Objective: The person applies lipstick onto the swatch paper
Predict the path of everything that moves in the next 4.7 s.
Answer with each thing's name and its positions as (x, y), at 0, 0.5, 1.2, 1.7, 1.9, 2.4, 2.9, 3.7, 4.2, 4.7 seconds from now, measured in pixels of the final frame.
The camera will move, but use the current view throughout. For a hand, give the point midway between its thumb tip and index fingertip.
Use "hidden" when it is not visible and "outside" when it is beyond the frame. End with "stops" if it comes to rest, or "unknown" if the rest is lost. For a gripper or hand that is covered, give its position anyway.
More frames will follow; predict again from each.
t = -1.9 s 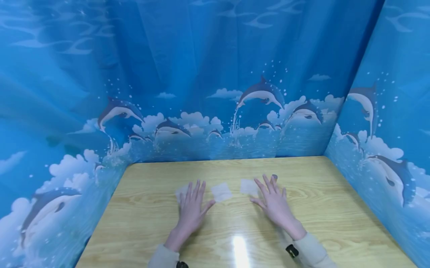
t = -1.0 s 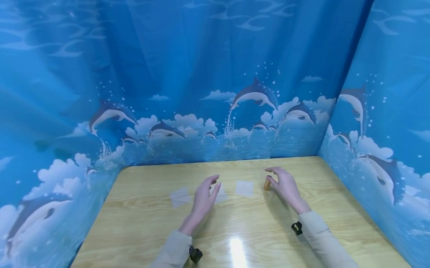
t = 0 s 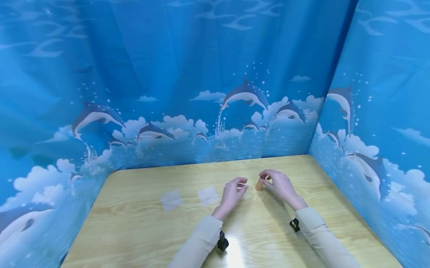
gold lipstick tube: (259, 186) (260, 186) (260, 184) (255, 182) (252, 183) (244, 186) (233, 191) (218, 201) (211, 205) (210, 207)
gold lipstick cap: (262, 179) (266, 180) (272, 180) (271, 180) (269, 181) (262, 186) (252, 189) (238, 199) (232, 204) (230, 204)
left hand: (247, 184) (257, 184) (263, 185) (258, 183) (256, 184) (248, 187) (238, 191) (223, 202) (218, 207) (217, 207)
right hand: (260, 178) (264, 180) (269, 180) (267, 179) (264, 181) (256, 187) (246, 191) (231, 202) (224, 207) (223, 207)

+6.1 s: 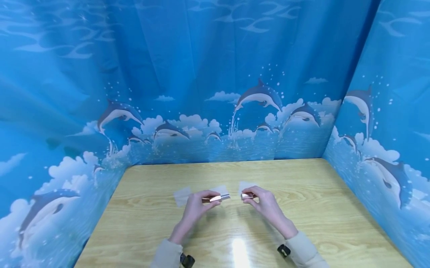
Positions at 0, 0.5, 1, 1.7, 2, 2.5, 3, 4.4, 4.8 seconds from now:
gold lipstick cap: (247, 197) (250, 196) (259, 191) (277, 182) (283, 182) (285, 183) (281, 185) (280, 189) (280, 189)
right hand: (242, 198) (245, 197) (253, 192) (273, 183) (279, 183) (280, 183) (277, 186) (282, 179) (273, 179)

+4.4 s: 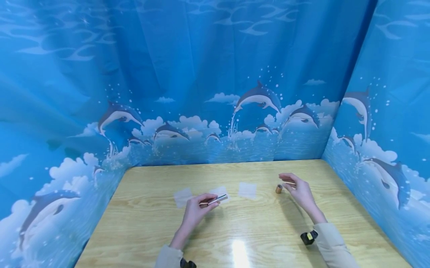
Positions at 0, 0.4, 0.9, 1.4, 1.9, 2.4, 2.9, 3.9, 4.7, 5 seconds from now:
gold lipstick tube: (214, 201) (215, 202) (218, 200) (224, 200) (227, 199) stops
left hand: (217, 200) (218, 201) (222, 200) (226, 200) (228, 200) (229, 202) stops
right hand: (282, 180) (272, 180) (254, 186) (237, 196) (233, 196) (230, 194) stops

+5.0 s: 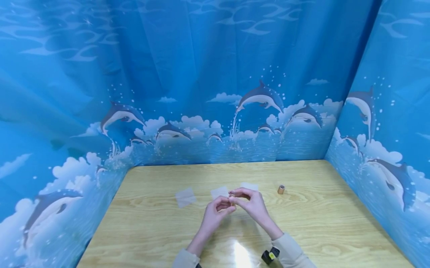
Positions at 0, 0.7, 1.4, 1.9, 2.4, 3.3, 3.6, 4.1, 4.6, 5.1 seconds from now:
gold lipstick tube: (232, 200) (231, 200) (231, 200) (231, 198) (231, 196) (223, 192) (217, 191) (200, 190) (184, 193) (174, 191)
left hand: (233, 204) (232, 205) (232, 205) (232, 203) (232, 200) (223, 195) (216, 193) (199, 192) (181, 192) (172, 189)
right hand: (229, 196) (229, 196) (229, 195) (230, 195) (231, 194) (233, 190) (230, 190) (212, 201) (197, 208) (191, 212)

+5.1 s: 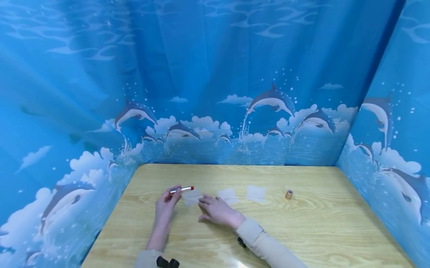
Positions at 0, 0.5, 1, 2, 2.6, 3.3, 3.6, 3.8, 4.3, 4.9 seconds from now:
gold lipstick tube: (182, 190) (181, 186) (189, 184) (192, 190) (197, 194) (197, 194) (195, 194) (194, 194) (192, 195) (189, 196)
left hand: (180, 188) (178, 182) (187, 179) (194, 186) (198, 189) (199, 190) (197, 190) (196, 190) (193, 190) (192, 191)
right hand: (198, 211) (199, 216) (199, 217) (198, 221) unknown

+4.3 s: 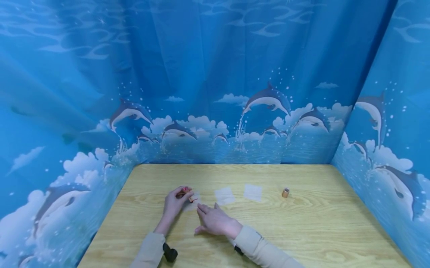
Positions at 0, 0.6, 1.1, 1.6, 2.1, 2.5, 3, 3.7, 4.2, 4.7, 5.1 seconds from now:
gold lipstick tube: (189, 195) (186, 196) (184, 196) (182, 196) (177, 194) (174, 193) (174, 194) (177, 193) (180, 192) (183, 192) (189, 189)
left hand: (190, 190) (188, 190) (186, 191) (184, 191) (178, 189) (172, 189) (170, 188) (174, 188) (177, 186) (182, 186) (188, 183)

